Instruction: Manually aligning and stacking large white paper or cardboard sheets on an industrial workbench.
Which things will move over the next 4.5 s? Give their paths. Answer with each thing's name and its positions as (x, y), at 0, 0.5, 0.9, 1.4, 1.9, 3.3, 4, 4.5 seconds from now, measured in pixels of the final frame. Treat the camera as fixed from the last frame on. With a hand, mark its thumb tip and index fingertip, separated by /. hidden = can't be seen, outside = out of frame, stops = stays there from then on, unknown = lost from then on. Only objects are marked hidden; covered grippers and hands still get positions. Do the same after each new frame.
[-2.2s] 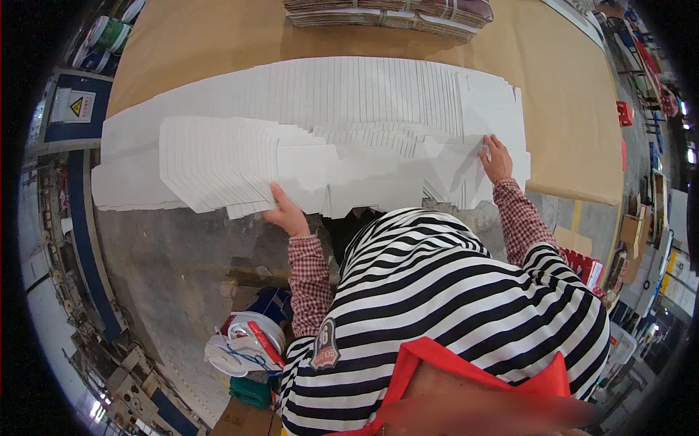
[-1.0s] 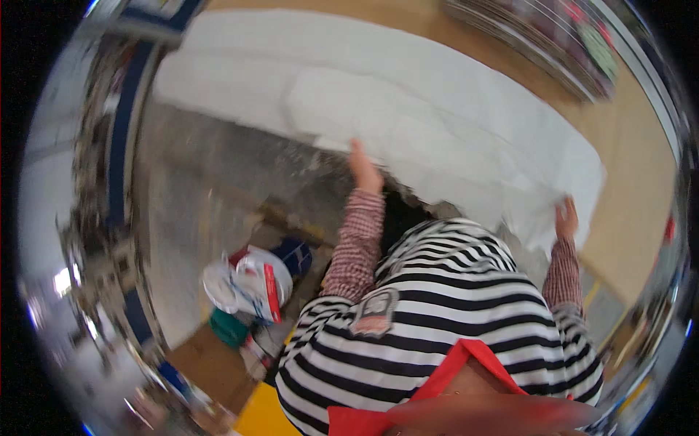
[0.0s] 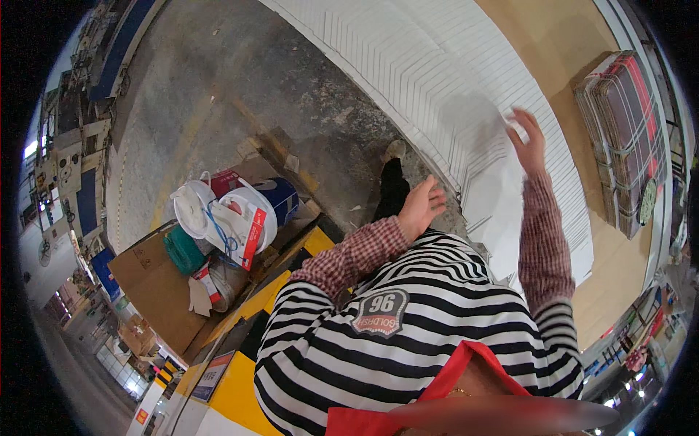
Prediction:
fanned stack of white angular cardboard blanks: (453, 114) (419, 78) (416, 78) (440, 102) (448, 107) stops
left hand: (428, 178)/(439, 184) (422, 120)/(403, 86) (425, 126)/(405, 89) (443, 154)/(426, 117) (452, 163)/(444, 127) (452, 167)/(448, 131) unknown
right hand: (510, 129)/(512, 117) (437, 52)/(439, 48) (432, 52)/(443, 57) (480, 102)/(481, 84) (481, 99)/(480, 93) (487, 102)/(490, 99) (486, 103)/(489, 101) (480, 112)/(489, 115)

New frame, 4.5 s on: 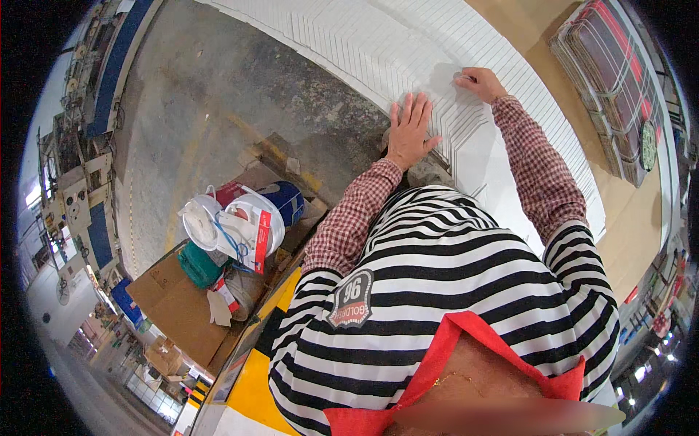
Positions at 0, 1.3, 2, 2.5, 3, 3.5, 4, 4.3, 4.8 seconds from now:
fanned stack of white angular cardboard blanks: (428, 85) (430, 85) (430, 91) (431, 95) (426, 90) (445, 113) (469, 132) (473, 133) (464, 131)
fanned stack of white straight-edged cardboard sheets: (483, 41) (483, 41) (483, 41) (483, 41) (483, 41) (483, 41) (483, 41) (500, 89) (498, 88)
right hand: (457, 80)/(467, 82) (472, 85)/(483, 96) (471, 83)/(482, 90) (472, 87)/(482, 93) (471, 89)/(480, 99) (457, 89)/(465, 96) (558, 151)/(565, 148) (585, 173)/(588, 164) (581, 170)/(582, 159)

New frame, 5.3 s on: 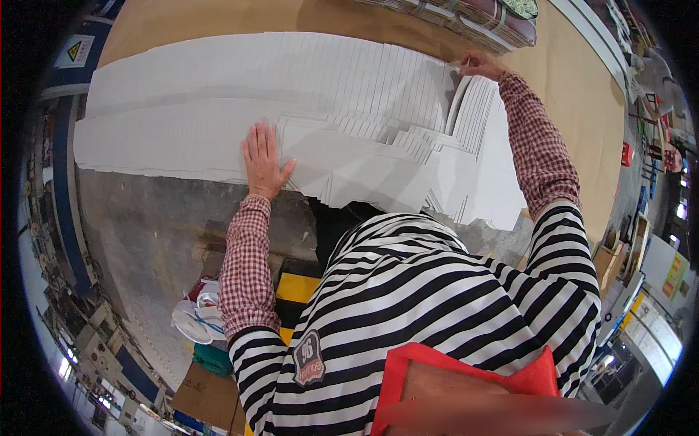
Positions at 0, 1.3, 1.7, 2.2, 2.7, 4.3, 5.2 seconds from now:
fanned stack of white angular cardboard blanks: (278, 147) (278, 147) (290, 128) (304, 132) (268, 124) (278, 118) (287, 115)
fanned stack of white straight-edged cardboard sheets: (322, 71) (263, 71) stops
right hand: (461, 74)/(465, 69) (378, 89)/(367, 70) (311, 99)/(302, 85) (310, 97)/(313, 77) (287, 85)/(281, 80) (294, 88)/(293, 82) (300, 90)/(305, 84)

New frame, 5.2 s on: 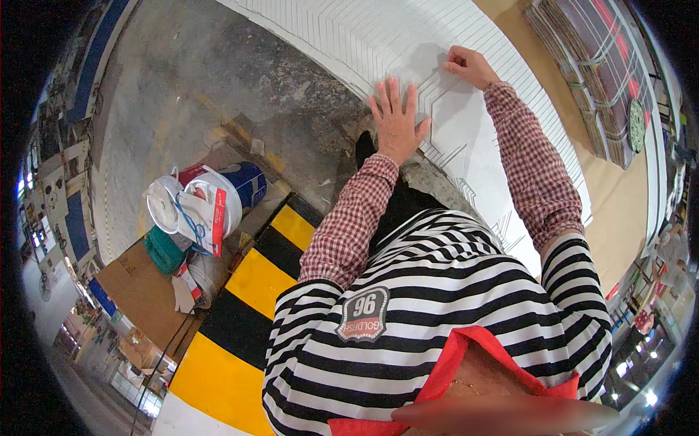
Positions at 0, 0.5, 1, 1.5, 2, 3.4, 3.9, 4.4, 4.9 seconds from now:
fanned stack of white angular cardboard blanks: (415, 74) (417, 76) (419, 80) (421, 86) (423, 86) (414, 113) stops
single white die-cut cardboard sheet: hidden hidden hidden hidden hidden (571, 223) (547, 231) (566, 251) (550, 232)
left hand: (428, 121)/(412, 87) (429, 122)/(420, 89) (427, 123)/(418, 93) (436, 135)/(423, 101) (437, 135)/(431, 103) (450, 137)/(446, 105) (438, 146)/(438, 112) (438, 145)/(438, 112) (432, 143)/(432, 111)
right hand: (445, 65)/(451, 64) (454, 70)/(456, 65) (459, 77)/(457, 71) (456, 82)/(455, 76) (460, 87)/(459, 81) (469, 97)/(472, 78) (559, 237)/(564, 248) (585, 271)/(576, 264) (570, 239)/(564, 244)

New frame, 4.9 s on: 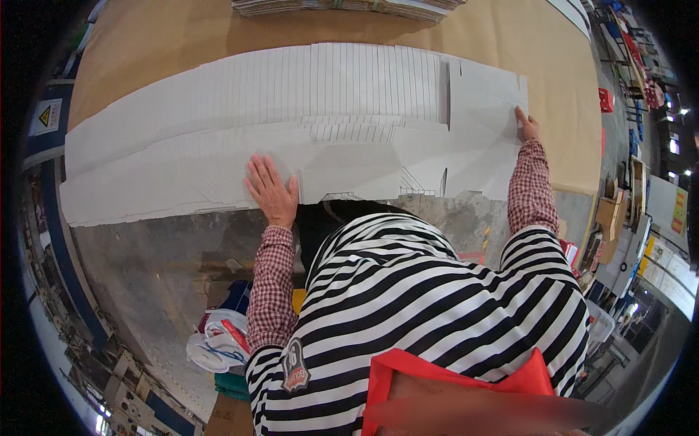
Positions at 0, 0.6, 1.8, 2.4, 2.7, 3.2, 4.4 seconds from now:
fanned stack of white angular cardboard blanks: (275, 163) (275, 163) (275, 163) (275, 163) (275, 163) (255, 162) (279, 159)
fanned stack of white straight-edged cardboard sheets: (297, 82) (297, 82) (297, 82) (349, 105) (340, 95) (307, 81) (265, 80)
single white die-cut cardboard sheet: (486, 125) (490, 128) (487, 141) (487, 141) (487, 141) (487, 141) hidden
left hand: (293, 175)/(265, 157) (301, 174)/(276, 152) (402, 94)/(409, 73) (444, 61)/(445, 51) (434, 48)/(434, 40) (369, 41)/(369, 41) (282, 123)/(287, 112)
right hand: (517, 110)/(518, 117) (520, 116)/(525, 120) (454, 222)/(445, 220) (466, 203)/(445, 175) (458, 201)/(437, 176) (432, 205)/(406, 174) (358, 194)/(332, 165)

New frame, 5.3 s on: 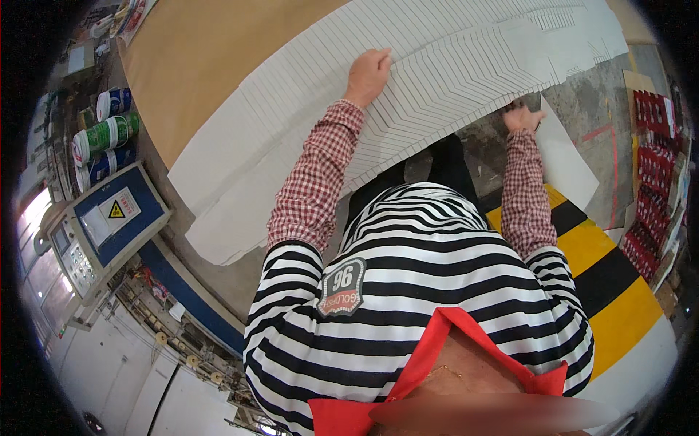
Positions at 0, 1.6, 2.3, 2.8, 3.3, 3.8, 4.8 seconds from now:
fanned stack of white angular cardboard blanks: (475, 76) (485, 57) (475, 51) (446, 71) (432, 79) (416, 73) (365, 110)
left hand: (390, 59)/(390, 56) (456, 17)/(454, 11) (445, 20)/(442, 13) (321, 96)/(321, 92) (304, 118)/(302, 110) (278, 125)/(276, 117) (274, 136)/(276, 126)
right hand: (547, 107)/(518, 95) (560, 93)/(540, 82) (549, 79)/(527, 76) (482, 102)/(450, 95) (446, 126)/(415, 116) (430, 147)/(406, 143) (409, 155)/(399, 140)

